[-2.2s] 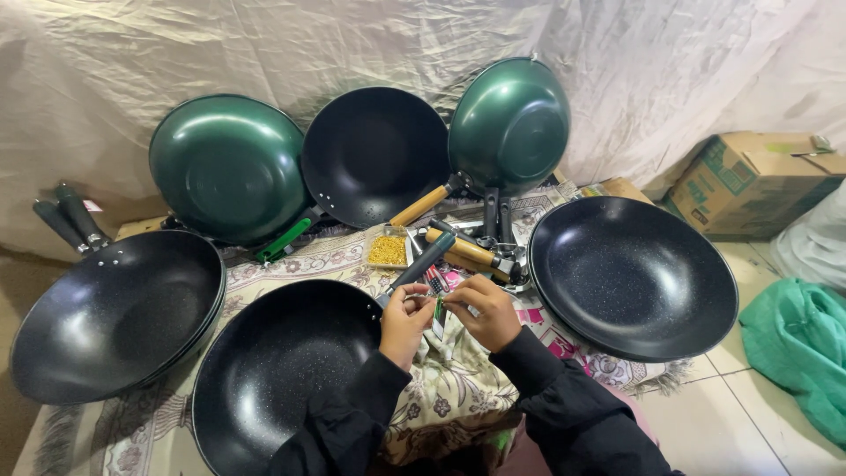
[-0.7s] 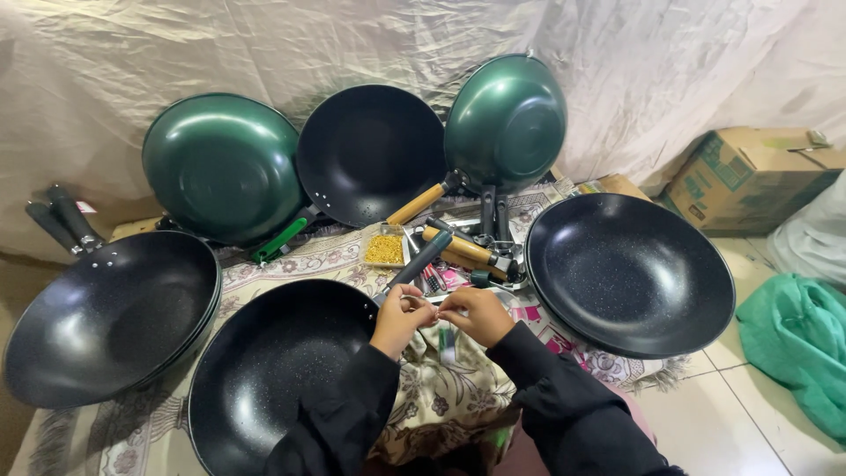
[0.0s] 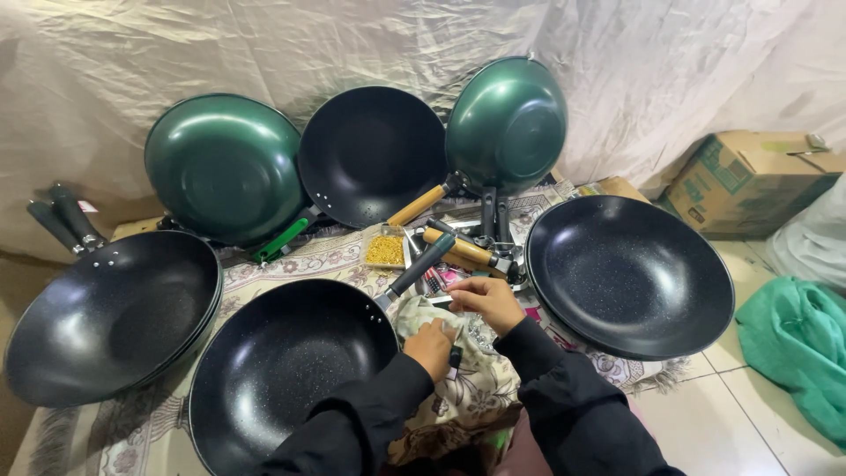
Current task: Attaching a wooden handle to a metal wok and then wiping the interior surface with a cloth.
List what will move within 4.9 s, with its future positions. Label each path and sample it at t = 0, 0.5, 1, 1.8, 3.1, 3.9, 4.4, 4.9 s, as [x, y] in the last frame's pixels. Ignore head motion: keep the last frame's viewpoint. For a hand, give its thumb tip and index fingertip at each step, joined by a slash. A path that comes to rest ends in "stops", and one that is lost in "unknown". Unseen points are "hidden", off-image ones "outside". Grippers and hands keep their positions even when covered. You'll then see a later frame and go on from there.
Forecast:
small green and black tag: [453, 356] [444, 326] [437, 315] stops
left hand: [442, 360]/[444, 340] [437, 327]/[435, 321] [439, 311]/[436, 299] [438, 312]/[434, 296] [439, 312]/[436, 298] [441, 314]/[440, 301] [437, 316]/[438, 304] [434, 315]/[440, 305]
right hand: [453, 295]/[450, 287] [452, 287]/[451, 284] [445, 300]/[446, 292] [443, 308]/[445, 299] [443, 308]/[445, 298] [447, 310]/[449, 304] stops

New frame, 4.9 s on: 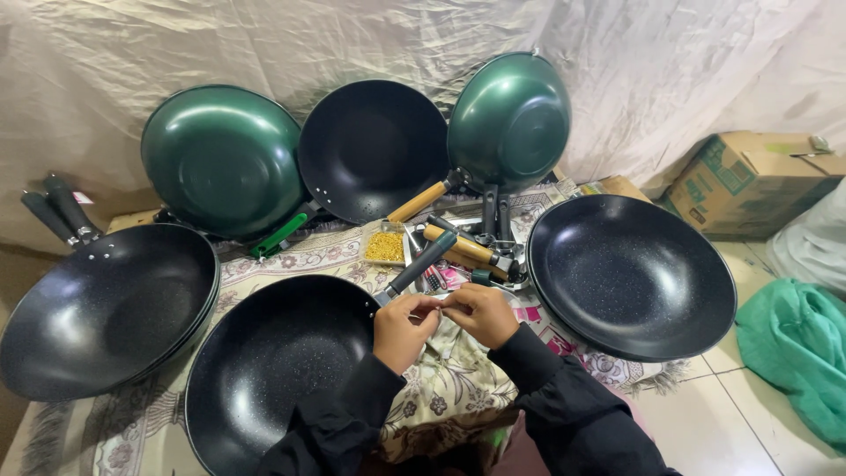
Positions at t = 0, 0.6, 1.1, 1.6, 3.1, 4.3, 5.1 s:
black wok with dark handle: [288, 373] [288, 373] [288, 373] [288, 373] [292, 367] [281, 353] [281, 353]
small green and black tag: [439, 309] [435, 300] [433, 302] [435, 298] [471, 296] [480, 272] [481, 274]
left hand: [434, 313]/[440, 304] [418, 308]/[425, 301] [422, 306]/[425, 304] [430, 304]/[428, 289] [411, 309]/[407, 276] [477, 259]/[473, 263] [486, 260]/[481, 267]
right hand: [445, 312]/[445, 307] [445, 303]/[447, 302] [442, 307]/[445, 303] [445, 307]/[444, 290] [473, 285]/[473, 280] [486, 275]/[487, 273] [487, 275]/[487, 273]

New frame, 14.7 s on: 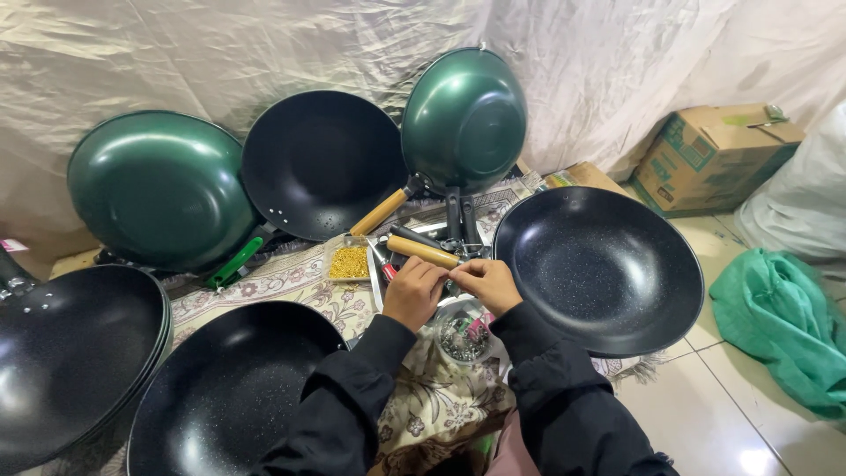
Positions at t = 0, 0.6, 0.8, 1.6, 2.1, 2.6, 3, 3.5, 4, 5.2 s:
black wok with dark handle: [241, 393] [241, 393] [241, 393] [241, 393] [241, 393] [241, 393] [241, 393] [241, 393] [241, 393] [243, 422]
beige wiping cloth: [420, 356] [420, 356] [420, 356] [420, 356] [420, 356] [420, 356] [420, 356] [420, 356] [420, 356] [377, 377]
left hand: [445, 273]/[446, 274] [449, 278]/[446, 280] [449, 278]/[449, 276] [447, 280]/[443, 278] [444, 279]/[444, 275] [446, 275]/[444, 273] [447, 276]/[445, 278] [447, 281]/[444, 280] [444, 273]/[440, 271] [373, 342]/[366, 326]
right hand: [451, 276]/[450, 275] [450, 280]/[452, 277] [449, 278]/[450, 274] [451, 276]/[450, 271] [449, 274]/[450, 268] [452, 274]/[452, 268] [450, 273]/[454, 269] [451, 278]/[450, 274] [453, 270]/[452, 268] [391, 366]/[386, 347]

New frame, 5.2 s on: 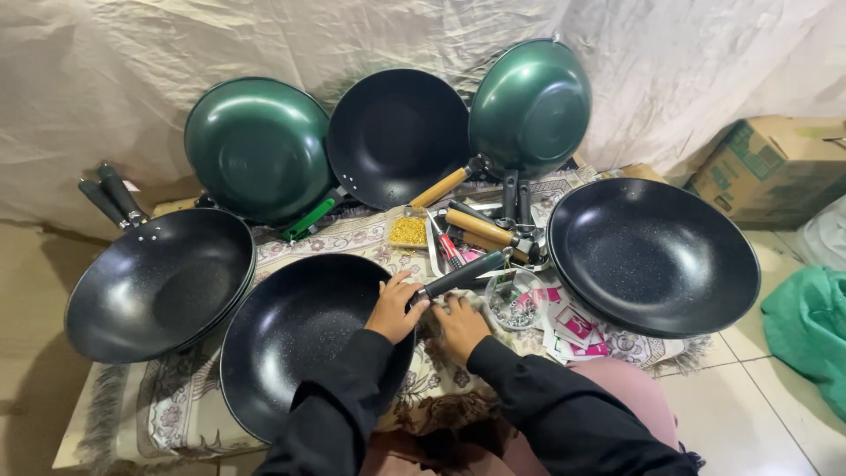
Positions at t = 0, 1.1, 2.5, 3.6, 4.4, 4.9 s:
black wok with dark handle: [317, 346] [314, 341] [315, 341] [317, 339] [320, 341] [344, 329]
beige wiping cloth: [434, 328] [496, 271] [490, 279] [497, 277] [428, 292] [440, 280]
left hand: [428, 303]/[422, 289] [430, 306]/[419, 292] [431, 306]/[416, 297] [432, 306]/[416, 297] [417, 315]/[415, 300] [414, 284]/[417, 259]
right hand: [440, 329]/[438, 311] [498, 267]/[489, 243] [507, 278]/[481, 264] [510, 274]/[494, 260] [440, 302]/[430, 283] [453, 272]/[447, 265]

